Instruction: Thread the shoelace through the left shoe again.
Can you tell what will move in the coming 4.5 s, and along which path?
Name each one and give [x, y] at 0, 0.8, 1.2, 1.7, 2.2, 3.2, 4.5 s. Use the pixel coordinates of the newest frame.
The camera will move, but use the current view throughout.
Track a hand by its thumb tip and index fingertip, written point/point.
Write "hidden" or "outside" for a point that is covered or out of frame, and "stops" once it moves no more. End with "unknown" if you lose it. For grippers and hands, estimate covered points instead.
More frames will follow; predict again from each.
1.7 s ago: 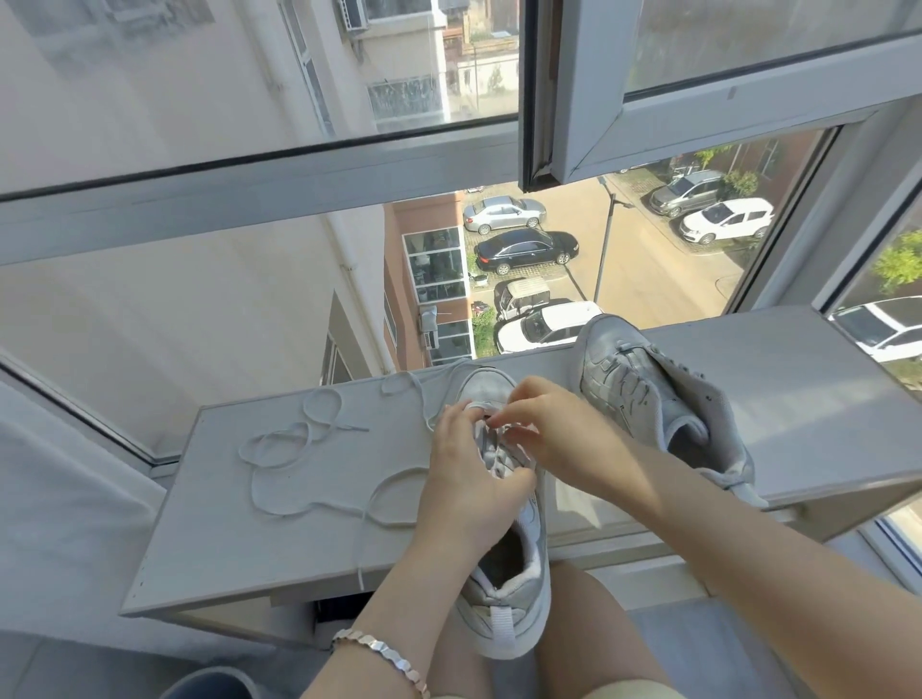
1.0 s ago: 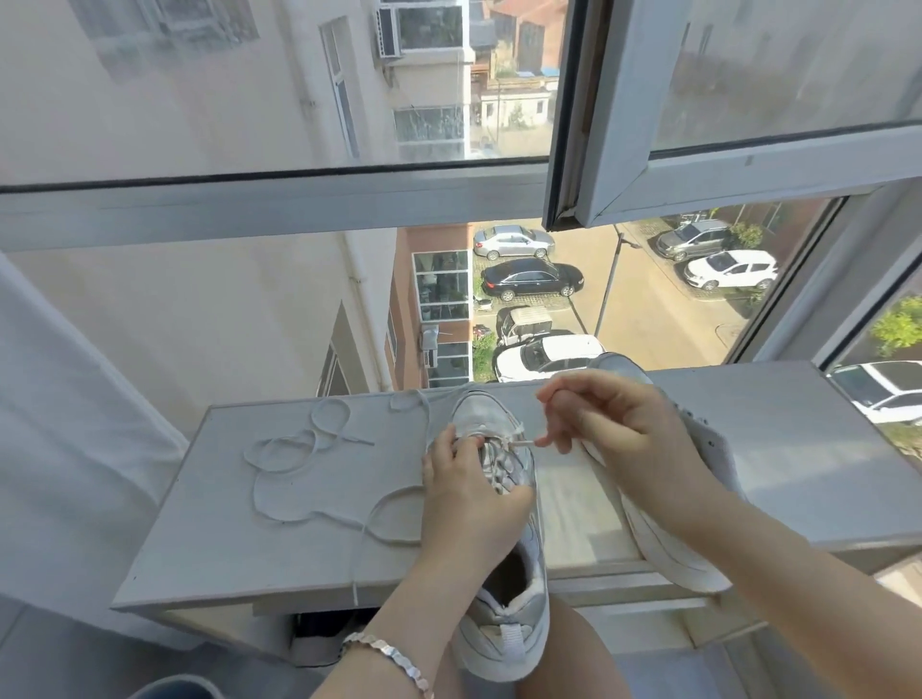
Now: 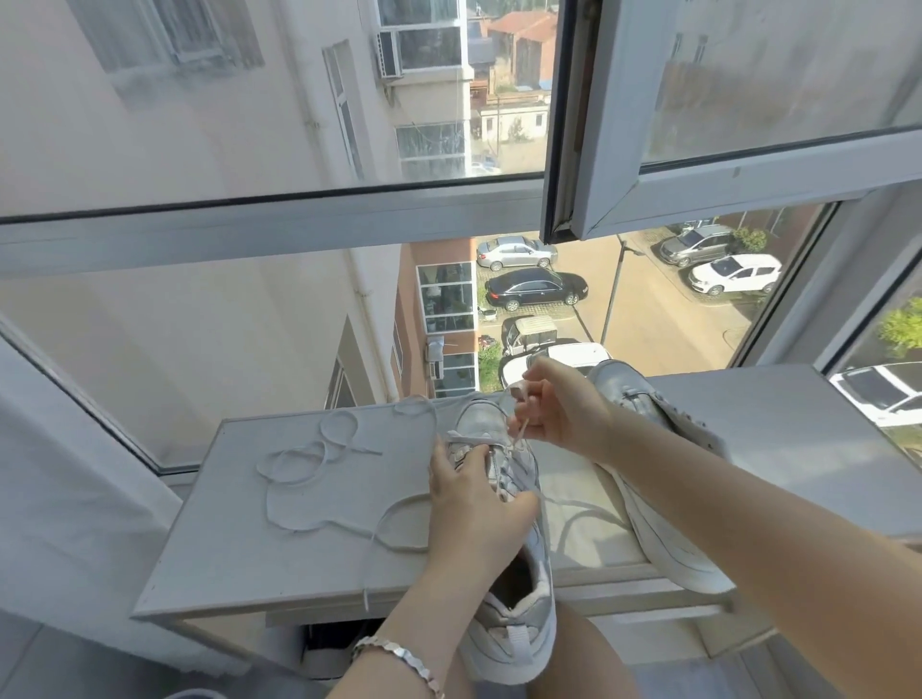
white shoelace: [504, 442] [524, 431] [504, 442] [532, 456] [506, 445] [508, 434] [505, 442]
left hand: [523, 483]/[486, 435] [526, 484]/[480, 421] [527, 477]/[487, 423] [521, 481]/[492, 426] [502, 442]/[496, 445] [500, 433]/[498, 439] [497, 432]/[497, 437]
right hand: [518, 384]/[519, 395] [597, 411]/[604, 420] [502, 460]/[528, 477] [614, 400]/[644, 435] [514, 439]/[524, 459] [516, 409]/[526, 423] [515, 425]/[511, 418]

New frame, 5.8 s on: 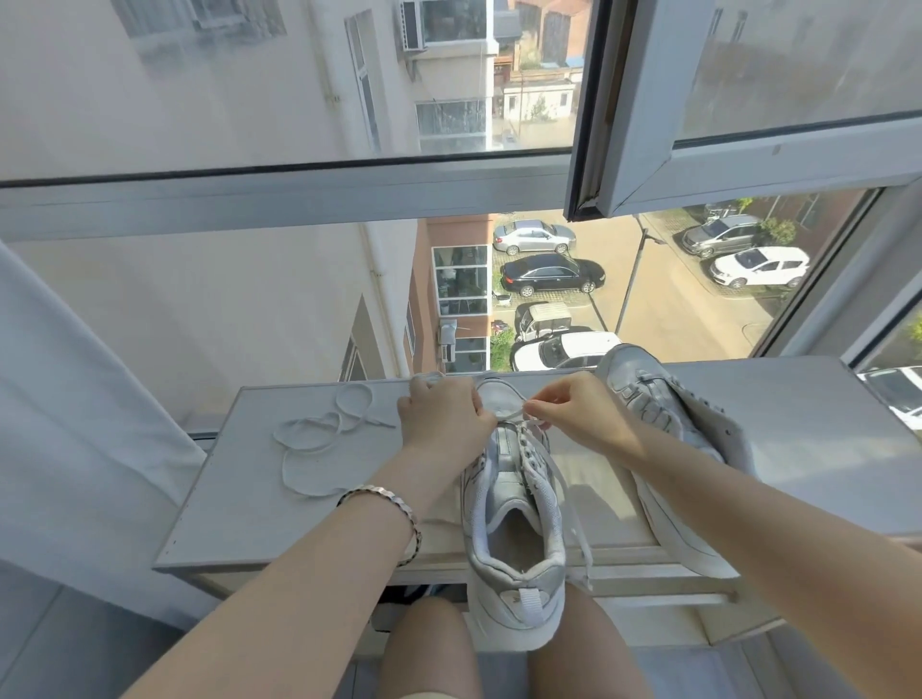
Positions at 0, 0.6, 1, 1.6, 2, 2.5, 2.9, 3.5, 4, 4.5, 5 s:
white sneaker: [513, 507] [513, 510] [513, 510] [512, 512] [511, 512] [508, 509] [510, 510] [529, 493] stops
white shoelace: [514, 417] [521, 421] [516, 428] [497, 425] [490, 422] [469, 408] [481, 396] [472, 395] [478, 401] [504, 397] [530, 359]
left hand: [481, 402]/[483, 407] [512, 415]/[503, 421] [505, 412]/[502, 421] [474, 414]/[475, 420] [458, 407]/[451, 416] [416, 380]/[413, 411] [442, 337]/[437, 373] [414, 386]/[390, 402] [404, 400]/[394, 400] [520, 367]/[520, 407] [445, 398]/[451, 412]
right hand: [524, 399]/[522, 406] [517, 435]/[557, 456] [540, 420]/[528, 440] [504, 443]/[519, 426] [512, 432]/[524, 425] [513, 429]/[525, 427] [518, 427]/[530, 426] [495, 399]/[484, 388] [499, 395]/[494, 399] [509, 394]/[508, 377] [580, 339]/[568, 336]

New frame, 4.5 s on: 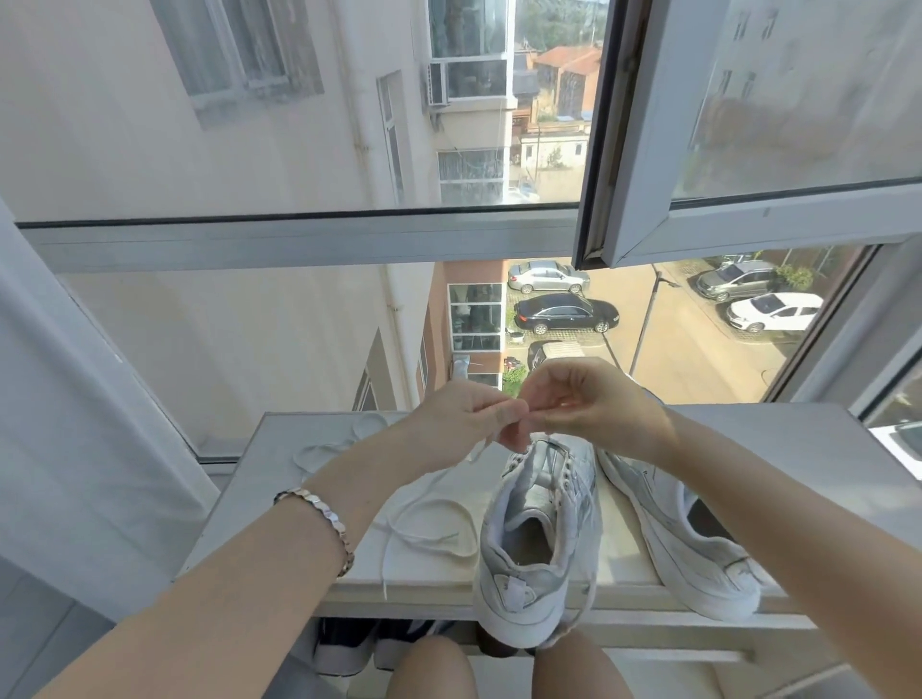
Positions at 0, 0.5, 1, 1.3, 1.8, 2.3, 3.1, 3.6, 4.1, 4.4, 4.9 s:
white sneaker: [537, 522] [537, 522] [537, 522] [537, 522] [537, 522] [533, 524] [536, 545] stops
white shoelace: [511, 429] [537, 395] [535, 384] [470, 425] [500, 389] [517, 425] [514, 431] [511, 433] [510, 437] [503, 438] [503, 446]
left hand: [527, 401]/[526, 439] [457, 428]/[462, 442] [420, 349]/[431, 372] [480, 358]/[496, 370] [455, 311]/[462, 314] [519, 463]/[510, 456] [528, 480]/[549, 445] [515, 480]/[522, 443] [515, 492]/[526, 448] [515, 494]/[522, 449] [511, 488]/[518, 451]
right hand: [516, 427]/[515, 410] [585, 378]/[574, 375] [533, 380]/[520, 376] [453, 393]/[454, 407] [505, 407]/[502, 421] [534, 418]/[533, 420] [520, 433]/[523, 432] [510, 433]/[515, 434] [515, 441]/[516, 443] [503, 450]/[506, 450] [515, 458]/[511, 452]

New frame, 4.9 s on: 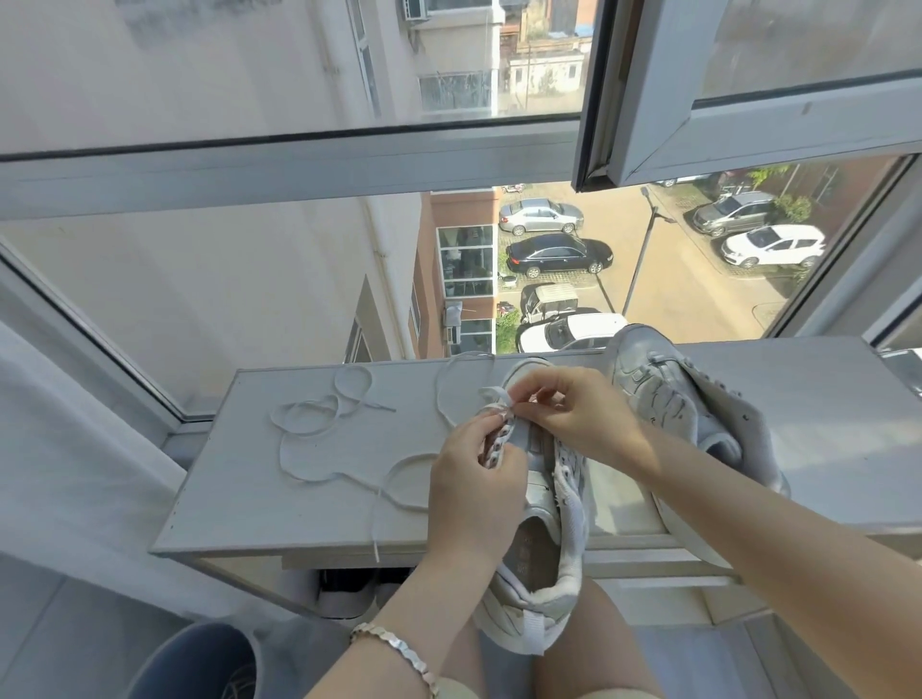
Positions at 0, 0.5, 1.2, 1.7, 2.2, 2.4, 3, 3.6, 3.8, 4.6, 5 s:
white sneaker: [539, 504] [530, 504] [534, 503] [533, 502] [531, 489] [537, 484] [537, 486] [535, 488] [536, 485] [537, 490] [538, 494]
white shoelace: [497, 395] [473, 399] [478, 399] [482, 399] [522, 396] [533, 418] [505, 404] [534, 408] [528, 398] [523, 396] [501, 410]
left hand: [507, 441]/[514, 401] [496, 436]/[507, 421] [514, 435]/[542, 438] [505, 436]/[517, 457] [479, 433]/[480, 472] [489, 425]/[498, 460] [499, 408]/[515, 418] [507, 363]/[487, 388] [527, 396]/[496, 404] [508, 394]/[526, 411] [468, 395]/[468, 426]
right hand: [511, 408]/[506, 401] [495, 416]/[485, 416] [502, 409]/[495, 413] [518, 417]/[514, 424] [605, 298]/[604, 321] [593, 377]/[585, 395] [519, 386]/[517, 411] [547, 389]/[548, 405] [527, 386]/[540, 386] [525, 387]/[522, 380] [509, 393]/[508, 396]

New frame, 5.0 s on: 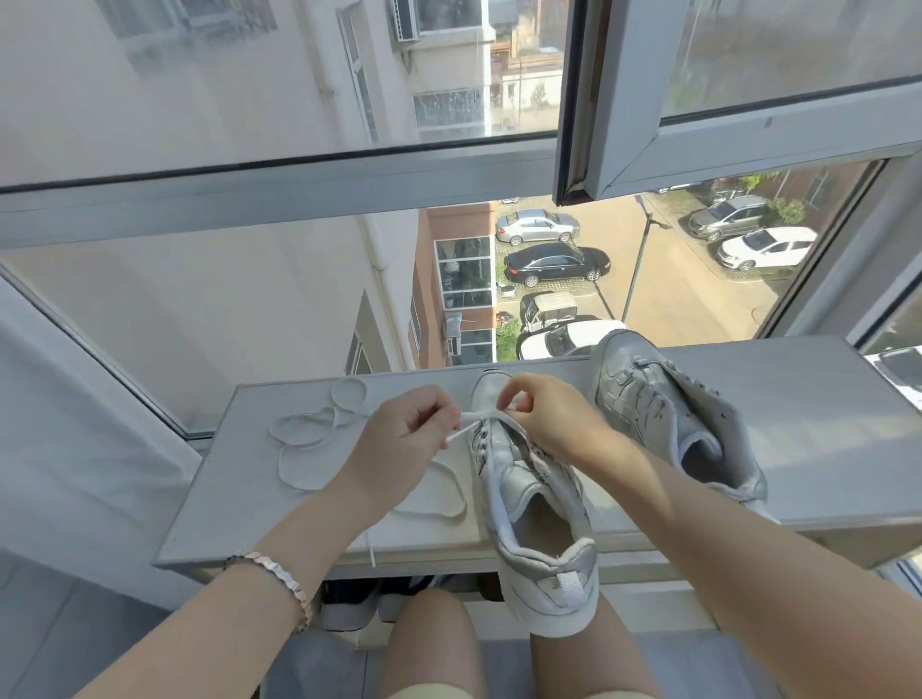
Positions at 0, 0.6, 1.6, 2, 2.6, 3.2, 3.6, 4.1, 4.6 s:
white shoelace: [490, 417] [553, 354] [561, 341] [559, 393] [565, 371] [556, 411] [547, 414] [538, 421] [535, 422]
left hand: [456, 403]/[456, 432] [517, 362]/[529, 367] [516, 307]/[508, 344] [555, 346]/[573, 382] [538, 386]/[513, 396] [577, 462]/[545, 441] [554, 485]/[547, 444] stops
right hand: [499, 400]/[497, 403] [585, 308]/[599, 361] [596, 336]/[609, 385] [549, 365]/[560, 409] [577, 362]/[569, 381] [557, 409]/[556, 410] [546, 428]/[556, 413] [540, 427]/[540, 425] [539, 425]/[547, 429]

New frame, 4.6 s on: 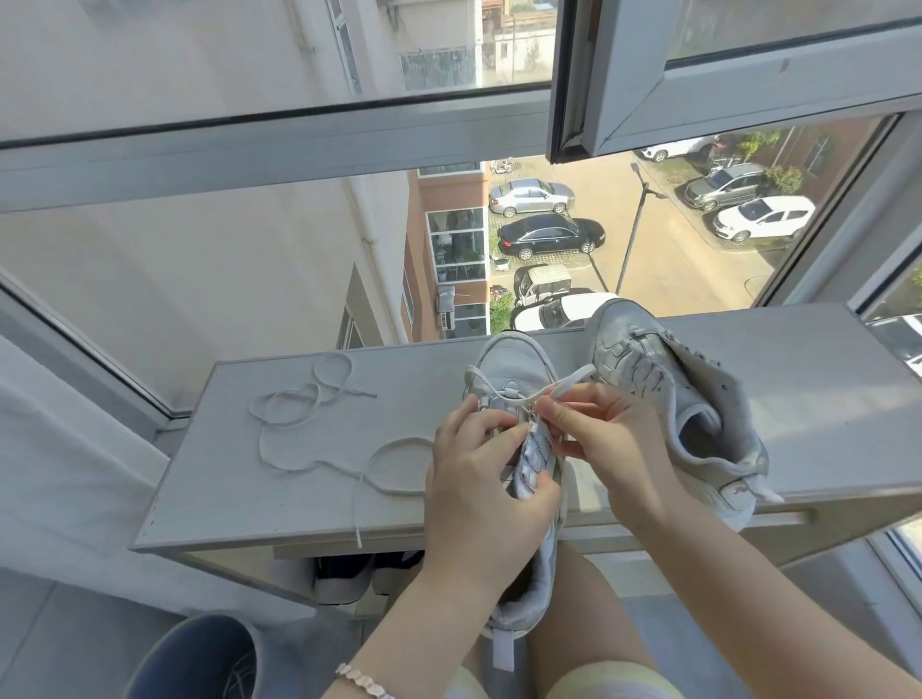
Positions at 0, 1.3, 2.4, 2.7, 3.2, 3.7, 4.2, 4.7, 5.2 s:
white sneaker: [519, 483] [505, 484] [478, 449] [477, 452] [482, 451] [481, 452] [487, 452] stops
white shoelace: [527, 396] [497, 381] [523, 392] [508, 399] [508, 377] [487, 389] [512, 385] [472, 376] [480, 374]
left hand: [543, 468]/[533, 421] [560, 451]/[535, 427] [492, 402]/[485, 386] [500, 398]/[484, 392] [492, 399]/[483, 389] [501, 402]/[492, 395] [504, 408]/[501, 398] [505, 403]/[466, 366] [501, 405]/[468, 368]
right hand: [531, 400]/[540, 404] [514, 417]/[495, 407] [616, 401]/[625, 433] [496, 376]/[501, 372] [587, 322]/[591, 342] [481, 376]/[494, 385] [578, 352]/[581, 385] [463, 364]/[475, 374] [495, 369]/[501, 380]

